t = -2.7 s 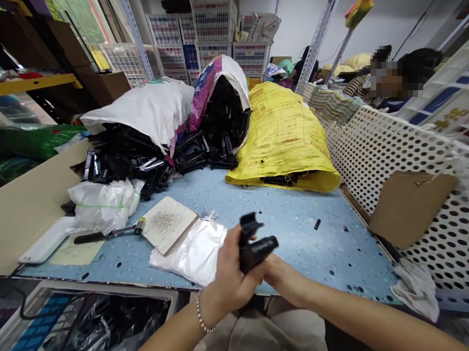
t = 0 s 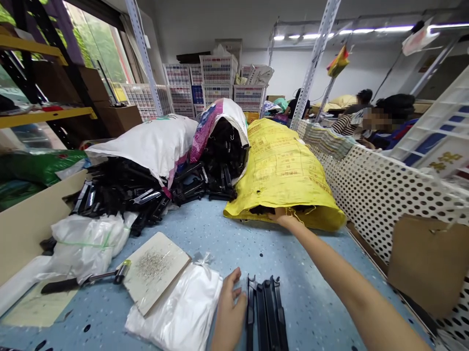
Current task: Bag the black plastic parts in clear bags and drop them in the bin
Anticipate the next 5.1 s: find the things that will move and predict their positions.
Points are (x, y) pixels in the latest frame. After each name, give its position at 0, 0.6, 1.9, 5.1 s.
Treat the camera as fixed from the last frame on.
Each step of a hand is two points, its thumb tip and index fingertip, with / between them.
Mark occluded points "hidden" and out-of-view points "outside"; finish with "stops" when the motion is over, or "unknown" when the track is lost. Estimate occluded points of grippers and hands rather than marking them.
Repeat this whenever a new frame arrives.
black plastic part: hidden (250, 305) (260, 343) (260, 343)
left hand: (244, 294)/(239, 273) (255, 295)/(261, 283) (239, 297)/(234, 277) (251, 307)/(250, 293)

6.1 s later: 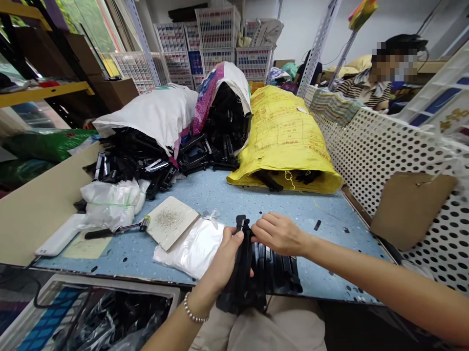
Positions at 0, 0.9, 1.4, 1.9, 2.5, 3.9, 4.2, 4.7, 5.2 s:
black plastic part: (241, 258) (237, 252) (233, 248) (220, 247) (236, 255) (218, 219) (216, 220) (213, 264) (223, 282)
left hand: (242, 231)/(242, 236) (237, 233)/(235, 227) (233, 226)/(230, 223) (223, 227)/(220, 226) (220, 238)/(225, 237) (202, 250)/(200, 254) (191, 250)/(195, 249) (188, 261)/(201, 234) (185, 261)/(190, 232)
right hand: (253, 241)/(256, 237) (248, 229)/(248, 231) (247, 232)/(247, 238) (250, 271)/(252, 269) (249, 288)/(248, 250) (222, 230)/(215, 234) (217, 231)/(217, 233) (225, 266)/(210, 284) (244, 284)/(226, 311)

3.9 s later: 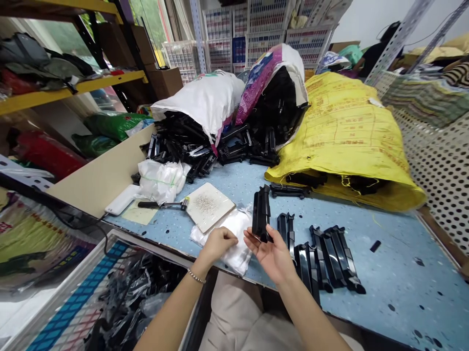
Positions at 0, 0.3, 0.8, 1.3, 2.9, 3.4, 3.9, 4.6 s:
black plastic part: (286, 234) (286, 234) (286, 234) (286, 234) (286, 234) (286, 242) (280, 215) (273, 222)
black plastic part: (261, 214) (256, 214) (250, 257) (263, 278) (257, 251) hidden hidden hidden
clear plastic bag: (233, 241) (233, 242) (239, 237) (239, 234) (251, 242) hidden hidden hidden
left hand: (238, 241)/(235, 244) (227, 237)/(231, 238) (224, 248)/(240, 225) (221, 247)/(229, 221) (252, 291)/(272, 263) unknown
right hand: (265, 226)/(256, 228) (257, 226)/(255, 228) (263, 262)/(246, 276) (286, 287)/(266, 308) (268, 259)/(259, 277) (287, 233)/(269, 227) (287, 224)/(281, 218) (272, 237)/(267, 236)

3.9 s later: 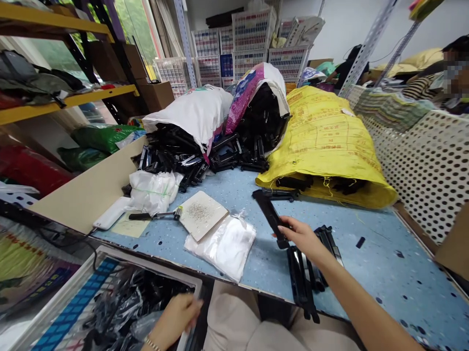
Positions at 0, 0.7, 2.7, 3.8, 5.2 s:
black plastic part: (300, 281) (300, 281) (286, 265) (260, 222) (250, 220)
black plastic part: (272, 218) (265, 226) hidden hidden hidden
left hand: (208, 297)/(202, 316) (234, 242)/(230, 250) (197, 311)/(194, 327) (234, 246)/(231, 252) (228, 248)/(232, 248)
right hand: (277, 226)/(273, 222) (263, 240)/(260, 239) (298, 257)/(286, 251) (262, 237)/(258, 238) (250, 232)/(247, 234)

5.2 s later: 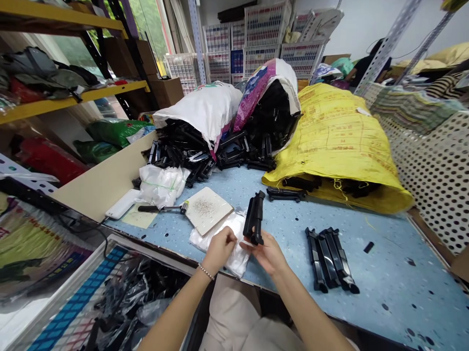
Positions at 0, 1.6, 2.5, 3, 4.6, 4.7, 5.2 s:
black plastic part: (340, 260) (340, 260) (340, 260) (340, 260) (318, 253) (309, 246) (274, 238)
black plastic part: (320, 259) (309, 261) (270, 229) (254, 220) hidden hidden hidden
left hand: (231, 245)/(236, 245) (214, 294)/(207, 319) (239, 244)/(235, 247) (228, 241)/(233, 243) (226, 281)/(223, 296) (237, 266)/(236, 272) (240, 243)/(235, 249)
right hand: (254, 230)/(251, 232) (325, 276)/(315, 258) (273, 243)/(267, 242) (255, 231)/(255, 232) (328, 260)/(322, 255) (315, 258)/(308, 252) (272, 252)/(265, 252)

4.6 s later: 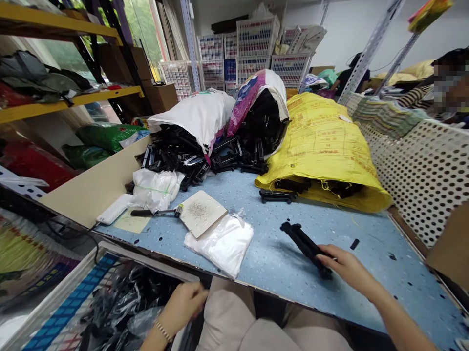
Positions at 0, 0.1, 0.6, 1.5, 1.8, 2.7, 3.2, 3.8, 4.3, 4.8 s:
black plastic part: (307, 249) (298, 242) (263, 235) (252, 263) (244, 258) (234, 259) hidden hidden hidden hidden
black plastic part: (278, 196) (278, 196) (278, 196) (278, 196) (278, 196) (278, 196) (276, 195) (253, 249) (275, 251) (266, 239)
left hand: (221, 281)/(218, 296) (231, 265)/(231, 271) (234, 243)/(229, 249) (210, 243)/(222, 241) (212, 246)/(224, 233) (232, 291)/(252, 266) unknown
right hand: (318, 256)/(312, 252) (306, 254)/(299, 249) (265, 250)/(258, 250) (258, 279)/(252, 282) (252, 273)/(236, 273) (239, 274)/(237, 271) (282, 198)/(277, 191) (267, 249)/(257, 259) (292, 236)/(284, 245) (282, 222)/(278, 227)

